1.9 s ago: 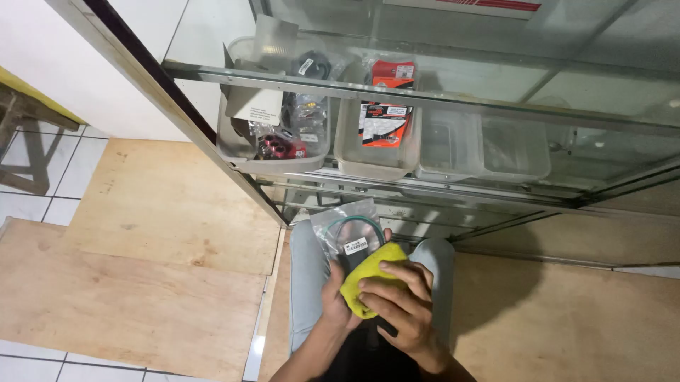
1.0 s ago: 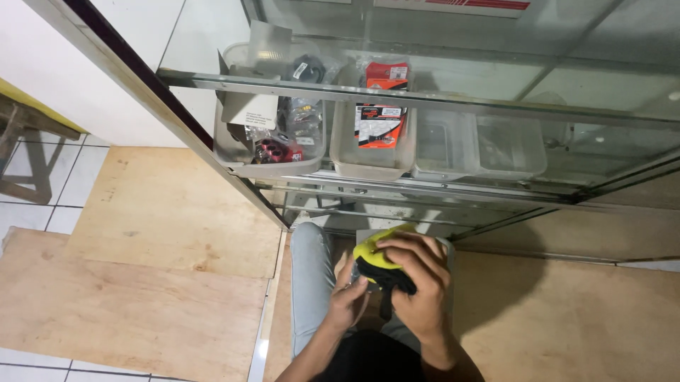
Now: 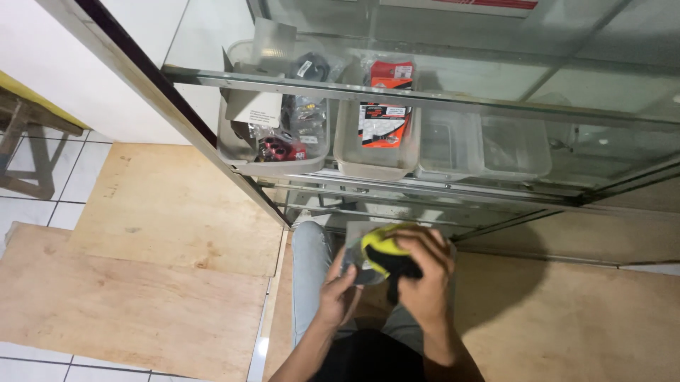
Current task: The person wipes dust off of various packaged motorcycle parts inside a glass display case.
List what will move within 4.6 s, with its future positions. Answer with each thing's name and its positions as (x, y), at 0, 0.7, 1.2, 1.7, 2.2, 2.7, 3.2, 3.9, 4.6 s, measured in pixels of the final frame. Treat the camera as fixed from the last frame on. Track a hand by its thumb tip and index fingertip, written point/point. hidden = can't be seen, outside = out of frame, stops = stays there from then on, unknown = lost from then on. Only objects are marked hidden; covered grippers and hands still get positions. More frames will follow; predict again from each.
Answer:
yellow and black cleaning cloth: (389, 254) (371, 262) (358, 270) (377, 264) (379, 265) (352, 276) (348, 269) (421, 243) (362, 304)
clear bag with teal ring and black part: (360, 256) (351, 242) (345, 231) (340, 235) (343, 236) (359, 231) (356, 230) (364, 257) (354, 258)
left hand: (353, 267)/(363, 238) (362, 274)/(370, 254) (319, 253)/(356, 242) (314, 253)/(342, 229) (316, 253)/(344, 227) (330, 263)/(368, 253) (330, 269)/(355, 253) (359, 282)/(353, 241) (330, 249)/(364, 241)
right hand: (402, 254)/(393, 238) (385, 271)/(377, 256) (369, 294)/(358, 278) (390, 281)/(384, 266) (391, 275)/(384, 260) (366, 307)/(354, 287) (361, 291)/(345, 273) (429, 244)/(422, 221) (373, 326)/(366, 290)

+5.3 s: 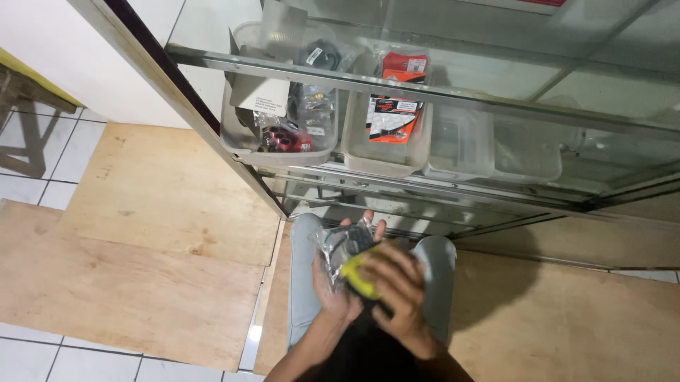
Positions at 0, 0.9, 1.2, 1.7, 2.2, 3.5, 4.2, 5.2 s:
yellow and black cleaning cloth: (362, 276) (358, 263) (376, 246) (360, 259) (357, 270) (352, 280) (368, 301) (379, 257)
clear bag with teal ring and black part: (343, 249) (341, 259) (344, 262) (338, 256) (334, 274) (334, 250) (336, 254) (347, 261)
left hand: (314, 247)/(348, 220) (326, 253)/(352, 227) (320, 248)/(356, 219) (335, 255)/(366, 228) (338, 245)/(369, 247) (316, 259)/(359, 226) (306, 258)/(348, 226) (311, 244)/(365, 235)
right hand: (363, 302)/(356, 274) (373, 280)/(366, 252) (378, 267)/(370, 250) (380, 273)/(362, 263) (366, 308)/(354, 302) (368, 314)/(352, 302) (386, 329)/(372, 319) (377, 277)/(376, 266)

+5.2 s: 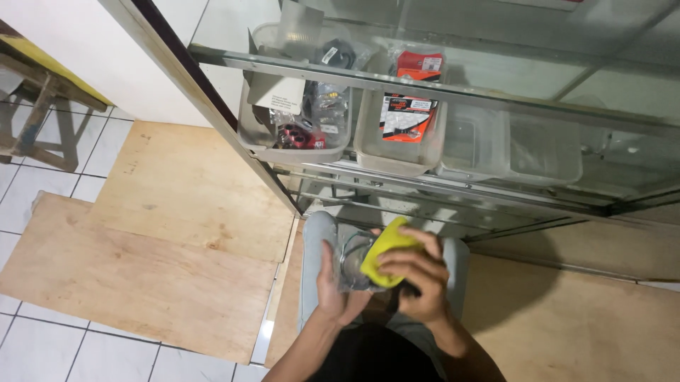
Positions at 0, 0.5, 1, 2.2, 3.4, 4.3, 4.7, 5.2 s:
yellow and black cleaning cloth: (388, 255) (381, 272) (446, 276) (462, 289) (460, 273) (467, 282) (460, 282) (426, 278)
clear bag with teal ring and black part: (356, 258) (356, 250) (405, 272) (399, 130) (411, 128) stops
red-topped packet of small metal parts: hidden hidden hidden hidden hidden (304, 106) (308, 142) (385, 265)
left hand: (321, 240)/(375, 233) (343, 241)/(379, 229) (392, 274)/(392, 259) (392, 123)/(379, 104) (487, 375)/(516, 349) (275, 88)/(266, 99) (284, 150)/(276, 136) (386, 264)/(387, 245)
right hand: (385, 275)/(385, 264) (363, 313)/(386, 277) (434, 296)/(438, 262) (465, 298)/(468, 275) (466, 276)/(467, 259) (467, 287)/(475, 266) (466, 288)/(474, 266) (425, 277)/(426, 248)

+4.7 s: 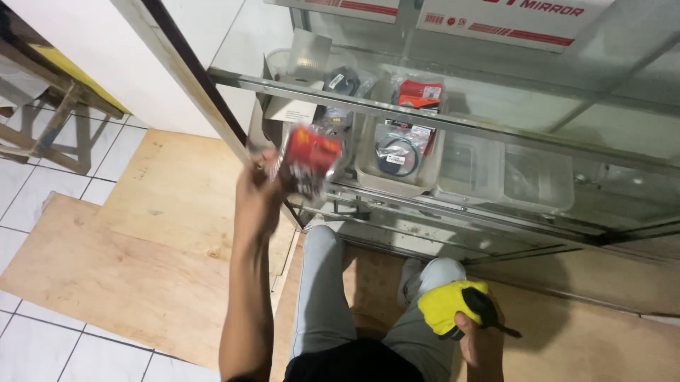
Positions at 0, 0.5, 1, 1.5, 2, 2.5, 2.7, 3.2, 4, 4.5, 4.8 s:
yellow and black cleaning cloth: (455, 308) (419, 302) (395, 293) (390, 287) (394, 282) (406, 257) (378, 307) (375, 314) (420, 245) (418, 256) (384, 318)
red-topped packet of small metal parts: (307, 161) (377, 285) (370, 254) (367, 273) (367, 275) (378, 293) (391, 279) (383, 276) (384, 290) (384, 288) (376, 277)
left hand: (284, 168)/(277, 154) (378, 284)/(380, 265) (329, 237)/(378, 226) (337, 233)/(388, 245) (347, 235)/(397, 250) (359, 245)/(400, 263) (364, 248)/(412, 266) (355, 242)/(403, 256) (351, 250)/(404, 268) (354, 248)/(401, 260) (345, 240)/(394, 247)
right hand: (459, 314)/(469, 292) (417, 300)/(420, 270) (389, 297)/(403, 267) (398, 319)/(384, 303) (399, 320)/(393, 310) (401, 289)/(395, 282) (376, 344)/(368, 339) (377, 354)/(367, 346) (413, 266)/(410, 261) (414, 281)/(409, 277) (391, 353)/(386, 347)

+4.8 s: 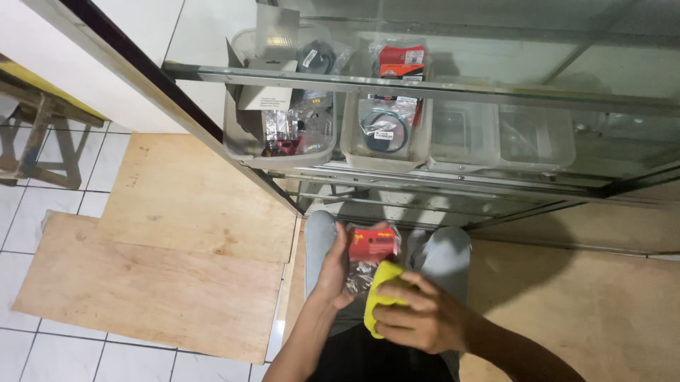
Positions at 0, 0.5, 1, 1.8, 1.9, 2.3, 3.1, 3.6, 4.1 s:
yellow and black cleaning cloth: (382, 297) (395, 277) (433, 221) (385, 299) (377, 308) (422, 231) (382, 292) (421, 230) (413, 215)
red-topped packet of small metal parts: (371, 257) (369, 261) (379, 267) (372, 260) (378, 260) (379, 273) (380, 257) (382, 274) (389, 281)
left hand: (335, 224)/(386, 224) (337, 225)/(389, 225) (344, 227)/(397, 233) (341, 225)/(394, 232) (346, 226)/(399, 235) (348, 230)/(398, 242) (355, 226)/(401, 235) (355, 235)/(400, 247) (365, 242)/(410, 255)
right hand: (393, 331)/(387, 326) (406, 304)/(399, 299) (429, 252)/(429, 239) (395, 335)/(391, 328) (378, 346)/(377, 336) (410, 250)/(416, 243) (386, 328)/(385, 324) (415, 258)/(417, 248) (406, 235)/(407, 229)

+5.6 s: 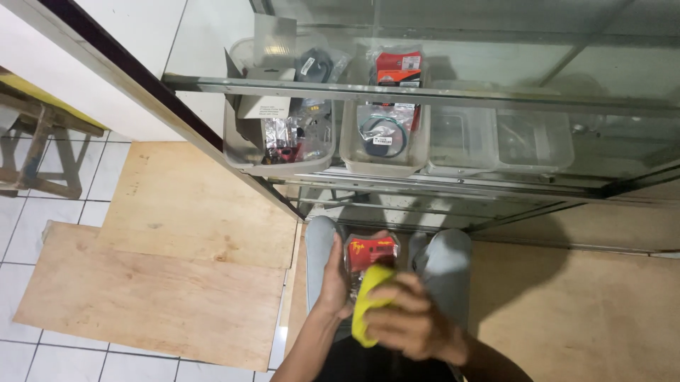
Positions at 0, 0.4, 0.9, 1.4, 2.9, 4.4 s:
yellow and black cleaning cloth: (372, 303) (427, 225) (401, 245) (375, 304) (390, 265) (385, 297)
red-topped packet of small metal parts: (370, 261) (375, 277) (377, 275) (370, 262) (371, 277) (375, 268)
left hand: (334, 234)/(384, 234) (343, 242)/(387, 241) (356, 252)/(381, 249) (333, 236)/(382, 249) (353, 239)/(392, 252) (353, 240)/(395, 250)
right hand: (373, 337)/(372, 330) (424, 236)/(424, 232) (394, 264)/(398, 257) (370, 339)/(373, 333) (385, 283)/(387, 285) (385, 323)/(386, 316)

